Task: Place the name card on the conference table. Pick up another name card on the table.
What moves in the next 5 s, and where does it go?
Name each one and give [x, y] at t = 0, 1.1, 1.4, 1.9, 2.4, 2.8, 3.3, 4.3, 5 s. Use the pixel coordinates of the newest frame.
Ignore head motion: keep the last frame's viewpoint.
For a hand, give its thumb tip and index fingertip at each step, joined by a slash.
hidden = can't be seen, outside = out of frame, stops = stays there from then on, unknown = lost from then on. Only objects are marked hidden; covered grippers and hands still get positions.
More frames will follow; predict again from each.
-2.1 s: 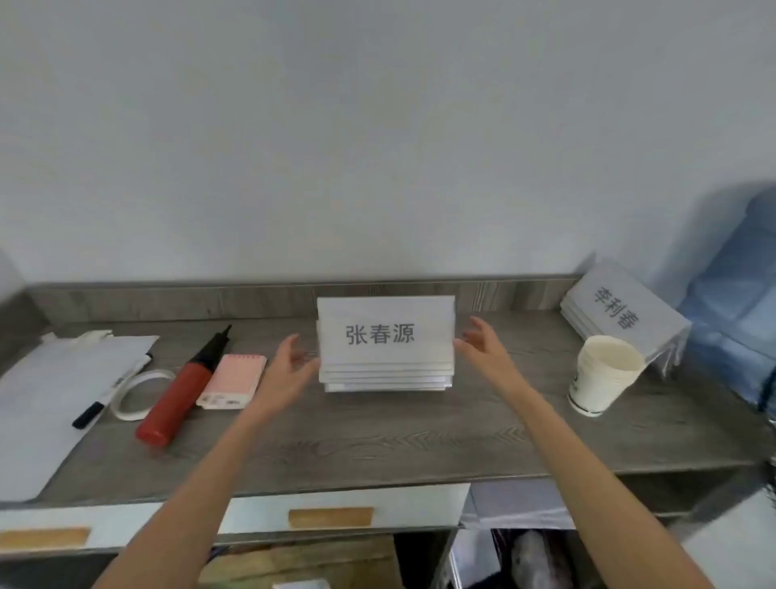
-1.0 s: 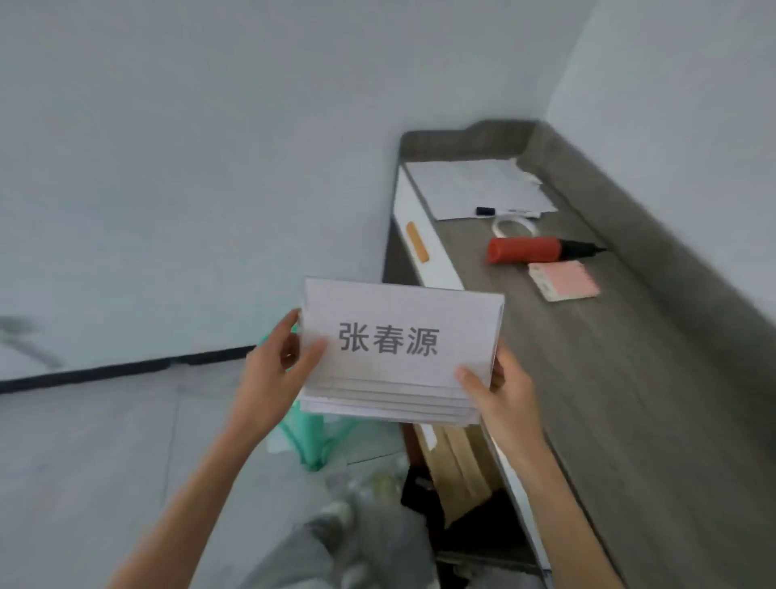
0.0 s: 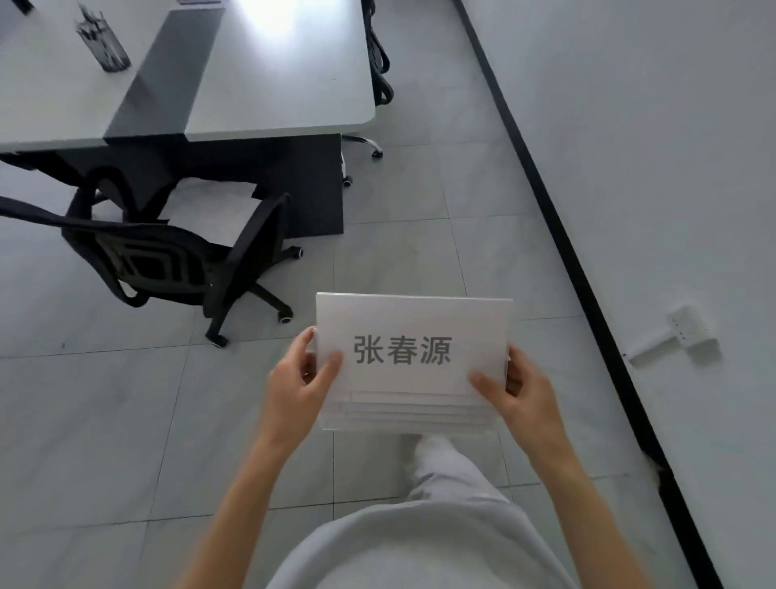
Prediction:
white name card 张春源: [410, 350] [285, 27] [306, 20] [315, 44] [309, 18] outside [187, 62] [169, 59] [163, 58]
left hand: [346, 350]/[330, 323] [245, 15]/[236, 16] [270, 15]/[262, 11] [284, 40]/[276, 38] [267, 7]/[269, 1] outside [155, 61]/[143, 53] [144, 65]/[135, 58] [276, 42]/[275, 37]
right hand: [469, 376]/[479, 343] [311, 28]/[325, 16] [330, 23]/[338, 13] [338, 40]/[346, 31] outside outside [208, 40]/[209, 41] [197, 63]/[202, 51] [347, 34]/[365, 18]

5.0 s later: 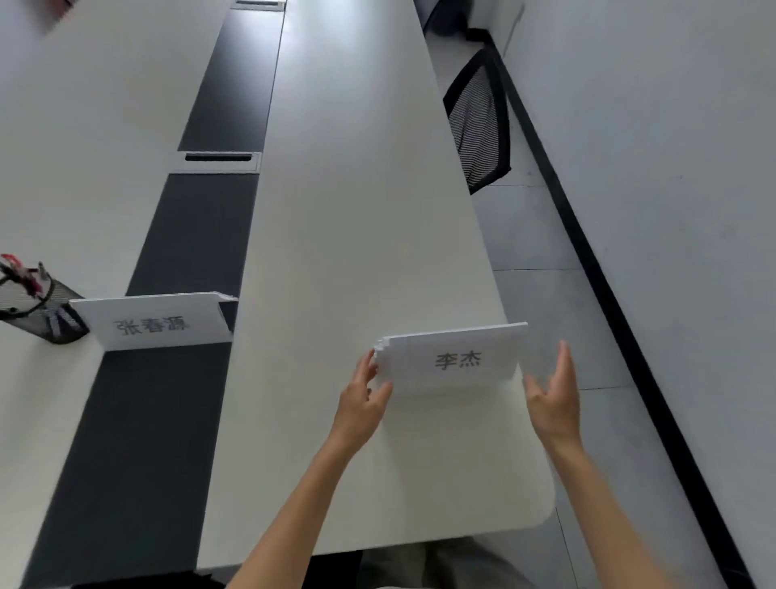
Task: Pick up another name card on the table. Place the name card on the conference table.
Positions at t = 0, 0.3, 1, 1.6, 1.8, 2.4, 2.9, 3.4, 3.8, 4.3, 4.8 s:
white name card 李杰: [453, 359] [452, 359] [454, 298] [390, 259] [387, 256] [328, 136] [336, 162] [310, 158] [280, 155] stops
white name card 余世芬: hidden hidden hidden hidden hidden [395, 215] [395, 215] [395, 215] [395, 215] [395, 215] [403, 232]
left hand: [388, 382]/[378, 349] [415, 363]/[377, 343] [445, 328]/[414, 343] [395, 286]/[362, 299] [383, 288]/[365, 289] [313, 146]/[295, 154] [322, 171]/[303, 184] [335, 186]/[305, 193] [311, 177]/[282, 191] [304, 175]/[298, 173] [390, 293]/[376, 318]
right hand: [526, 373]/[558, 339] [510, 357]/[515, 322] [492, 278]/[472, 235] [393, 221]/[366, 199] [383, 215]/[361, 213] [333, 102]/[317, 102] [343, 136]/[328, 129] [340, 139]/[316, 133] [314, 139]/[288, 137] [368, 187]/[352, 188] [382, 204]/[355, 208]

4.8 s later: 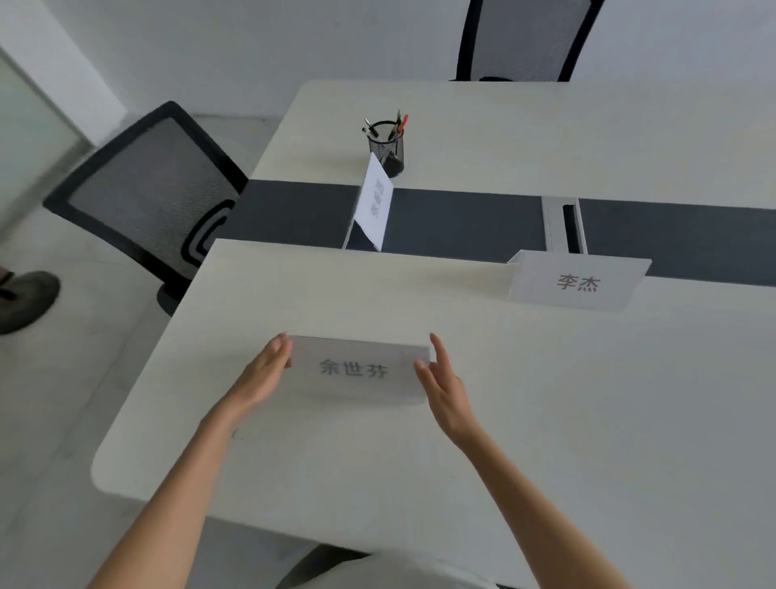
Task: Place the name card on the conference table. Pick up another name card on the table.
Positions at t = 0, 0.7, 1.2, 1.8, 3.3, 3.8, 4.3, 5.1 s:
white name card 余世芬: [356, 369] [340, 479] outside outside outside outside outside outside
left hand: [290, 341]/[291, 337] [312, 409]/[324, 397] outside outside outside outside outside outside
right hand: [417, 360]/[428, 334] [414, 538]/[433, 518] outside unknown

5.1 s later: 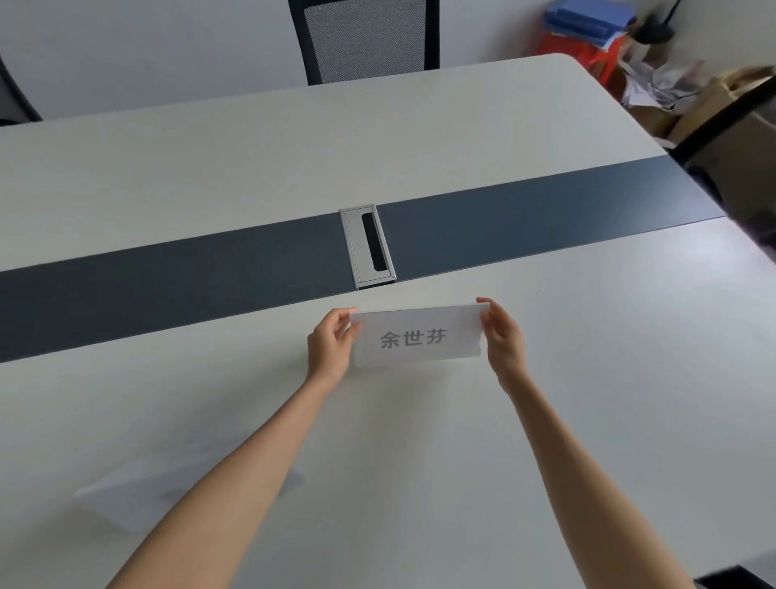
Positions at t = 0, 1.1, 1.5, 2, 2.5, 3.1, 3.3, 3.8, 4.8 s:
white name card 余世芬: [416, 336] [396, 299] [399, 292] stops
second white name card 张春源: [170, 486] [170, 486] [170, 486] [170, 486] [190, 587] outside outside outside outside
left hand: [359, 321]/[355, 313] [357, 343]/[341, 309] [303, 337]/[314, 327] [92, 488]/[89, 462] [132, 529]/[154, 485] outside outside outside outside
right hand: [484, 314]/[474, 304] [453, 321]/[452, 282] [408, 373]/[400, 349] [254, 475]/[279, 418] [265, 566]/[313, 526] outside outside outside outside

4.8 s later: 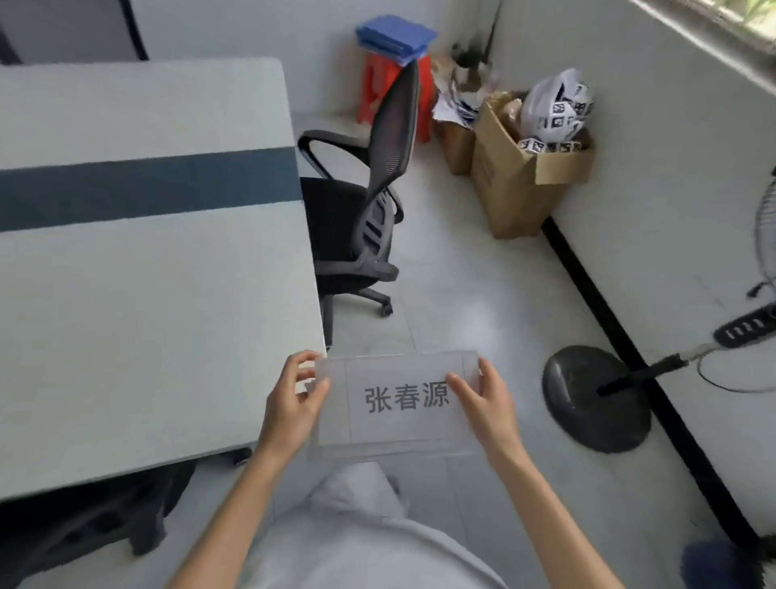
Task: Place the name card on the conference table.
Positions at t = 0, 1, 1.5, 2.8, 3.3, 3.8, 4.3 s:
second white name card 张春源: [400, 397] [192, 269] [198, 273] [174, 174] [95, 164] [10, 170] [6, 172]
left hand: [328, 376]/[325, 360] [159, 312]/[137, 323] [179, 326]/[161, 316] [158, 193]/[143, 201] [94, 159]/[60, 164] [11, 175]/outside [29, 199]/[27, 201]
right hand: [442, 370]/[463, 354] [182, 234]/[171, 231] [183, 226]/[169, 233] [199, 150]/[188, 149] [130, 153]/[117, 150] [54, 155]/[32, 147] [95, 166]/[73, 161]

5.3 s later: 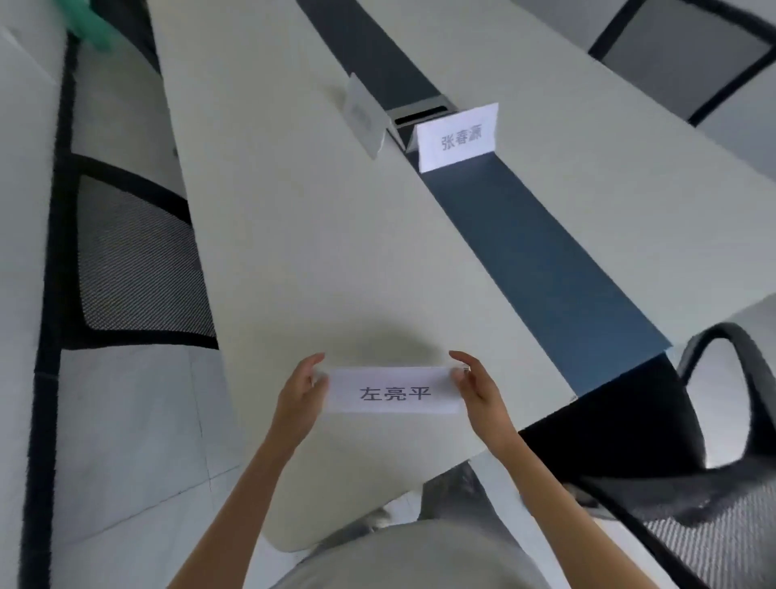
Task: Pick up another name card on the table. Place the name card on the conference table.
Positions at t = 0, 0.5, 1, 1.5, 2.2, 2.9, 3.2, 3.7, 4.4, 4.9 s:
white name card 左亮平: [393, 391] outside outside outside outside outside outside [702, 169] [615, 196] [595, 144]
left hand: [328, 371]/[324, 352] [541, 553]/[566, 551] outside outside outside outside outside outside [707, 167]/[690, 170] [691, 94]/[675, 98]
right hand: [457, 369]/[446, 355] outside outside outside outside outside outside [762, 77]/[740, 79] [649, 117]/[630, 122] [625, 54]/[616, 61]

